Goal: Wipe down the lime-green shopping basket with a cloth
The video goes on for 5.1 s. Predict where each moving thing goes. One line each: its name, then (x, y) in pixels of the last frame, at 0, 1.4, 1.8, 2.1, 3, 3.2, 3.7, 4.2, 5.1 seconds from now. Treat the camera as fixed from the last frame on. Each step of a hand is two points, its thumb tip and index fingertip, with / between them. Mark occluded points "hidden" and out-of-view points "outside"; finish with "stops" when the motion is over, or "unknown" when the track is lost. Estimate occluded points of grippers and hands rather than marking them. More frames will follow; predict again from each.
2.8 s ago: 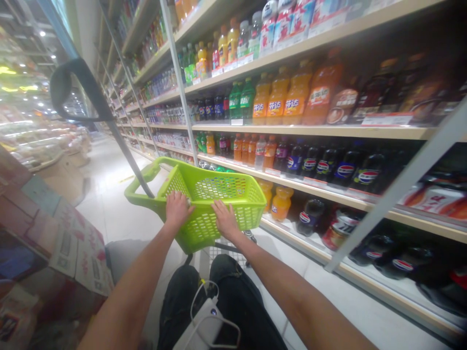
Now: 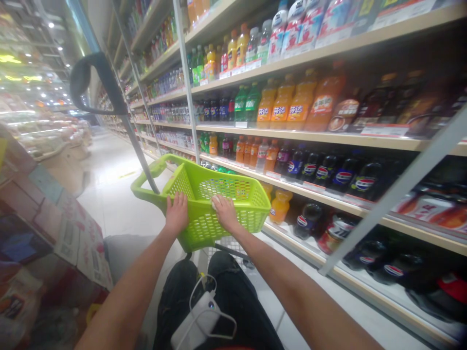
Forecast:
lime-green shopping basket cart: (209, 202) (212, 202) (214, 204) (212, 203) (211, 202) (212, 202) (201, 209) (206, 207) (207, 202)
small white cloth: (216, 201) (247, 202) (255, 202) (249, 198) (227, 196) (203, 193) (130, 121) (153, 172) (185, 224)
left hand: (185, 204)/(187, 188) (187, 205)/(186, 189) (188, 205)/(186, 189) (188, 207)/(188, 190) (188, 207)/(187, 190) (182, 205)/(181, 187) (159, 205)/(156, 185) (157, 206)/(157, 186) (160, 206)/(160, 185)
right hand: (220, 202)/(213, 192) (250, 208)/(243, 196) (255, 206)/(254, 193) (251, 202)/(247, 189) (228, 202)/(222, 190) (204, 200)/(197, 187) (142, 137)/(119, 122) (165, 178)/(150, 174) (189, 226)/(180, 221)

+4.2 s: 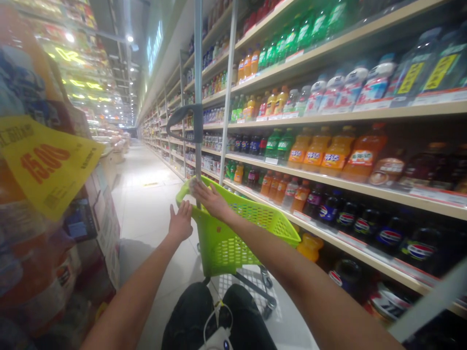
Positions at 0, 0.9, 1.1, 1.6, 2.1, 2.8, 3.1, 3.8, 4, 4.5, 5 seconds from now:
lime-green shopping basket cart: (233, 229) (235, 225) (237, 223) (238, 223) (238, 223) (236, 222) stops
small white cloth: (195, 185) (206, 241) (213, 210) (216, 218) (236, 214) (242, 220) (271, 229) (300, 238) (289, 235) (246, 217) (229, 235)
left hand: (188, 216)/(192, 198) (191, 216)/(195, 198) (195, 217)/(198, 199) (206, 218)/(212, 204) (209, 218)/(213, 203) (222, 223)/(226, 208) (222, 225)/(226, 210) (230, 226)/(233, 212) (233, 231)/(236, 215) (218, 222)/(222, 207) (216, 228)/(221, 214)
right hand: (204, 192)/(192, 186) (211, 244)/(202, 237) (215, 221)/(209, 209) (223, 221)/(217, 208) (239, 219)/(235, 204) (244, 226)/(236, 212) (269, 235)/(262, 220) (291, 242)/(288, 227) (284, 240)/(279, 225) (247, 227)/(240, 214) (236, 241)/(228, 230)

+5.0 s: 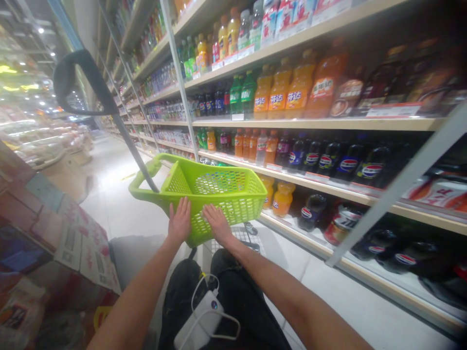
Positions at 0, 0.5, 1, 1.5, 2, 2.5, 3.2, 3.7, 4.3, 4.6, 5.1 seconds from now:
small white cloth: (206, 211) (197, 206) (191, 239) (184, 251) (194, 249) (188, 236) (186, 245) (188, 245) (187, 245) (188, 248) (193, 244)
left hand: (188, 211)/(191, 194) (197, 208)/(189, 194) unknown
right hand: (213, 214)/(204, 207) (205, 206)/(201, 192) (199, 224)/(199, 220) (187, 228)/(184, 225) (198, 221)/(194, 221) (184, 233)/(184, 224) (191, 246)/(187, 229) (189, 241)/(186, 231) (192, 231)/(192, 227) (192, 232)/(194, 231) (194, 227)/(193, 220)

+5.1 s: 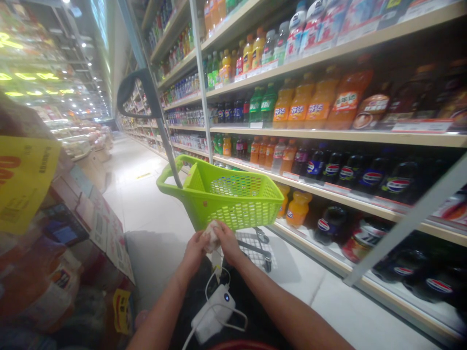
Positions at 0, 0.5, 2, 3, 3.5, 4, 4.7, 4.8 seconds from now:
small white cloth: (212, 235) (207, 234) (190, 225) (202, 199) (207, 207) (205, 211) (204, 224) (202, 225)
left hand: (209, 227)/(207, 224) (202, 231)/(203, 219) (197, 220)/(197, 214) (198, 219)/(197, 214) (202, 219)/(201, 213) (210, 211)/(206, 203) (208, 214)/(208, 214) (208, 215)/(207, 215)
right hand: (214, 220)/(212, 214) (209, 228)/(209, 223) (199, 221)/(189, 213) (207, 198)/(199, 193) (213, 206)/(206, 201) (215, 206)/(207, 196) (208, 229)/(203, 211) (209, 226)/(202, 214)

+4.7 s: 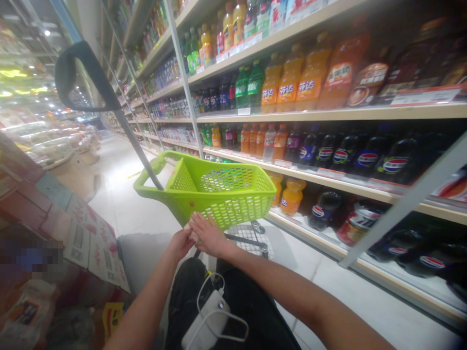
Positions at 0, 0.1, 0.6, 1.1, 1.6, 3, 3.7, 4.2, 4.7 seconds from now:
small white cloth: (191, 229) (189, 230) (201, 197) (217, 202) (230, 214) (253, 213) (262, 213) (267, 205) (256, 195)
right hand: (196, 235)/(189, 216) (197, 231)/(189, 219) (207, 199)/(198, 193) (222, 204)/(214, 197) (234, 215)/(226, 210) (257, 212)/(250, 205) (268, 214)/(259, 205) (270, 208)/(263, 198) (259, 201)/(252, 191)

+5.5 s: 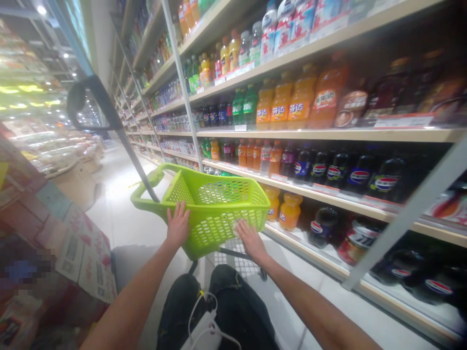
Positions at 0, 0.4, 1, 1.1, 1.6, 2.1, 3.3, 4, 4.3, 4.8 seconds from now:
lime-green shopping basket cart: (208, 207) (208, 208) (206, 212) (206, 214) (203, 213) (204, 215) (204, 222) (206, 220) (208, 219) (211, 220)
small white cloth: (238, 227) (225, 210) (203, 211) (211, 214) (220, 213) (257, 211) (154, 199) (188, 211) (175, 213) hidden
left hand: (186, 214)/(191, 203) (185, 219)/(189, 203) (184, 223)/(188, 203) (182, 223)/(187, 204) (181, 219)/(184, 202) (158, 213)/(157, 195) (147, 223)/(150, 201) (149, 224)/(153, 201) (153, 222)/(156, 202) (177, 224)/(184, 206)
right hand: (243, 227)/(234, 217) (230, 214)/(220, 206) (210, 214)/(201, 202) (219, 213)/(210, 202) (227, 213)/(219, 203) (259, 207)/(254, 199) (162, 201)/(150, 199) (191, 208)/(183, 199) (180, 210)/(171, 201) (192, 213)/(186, 203)

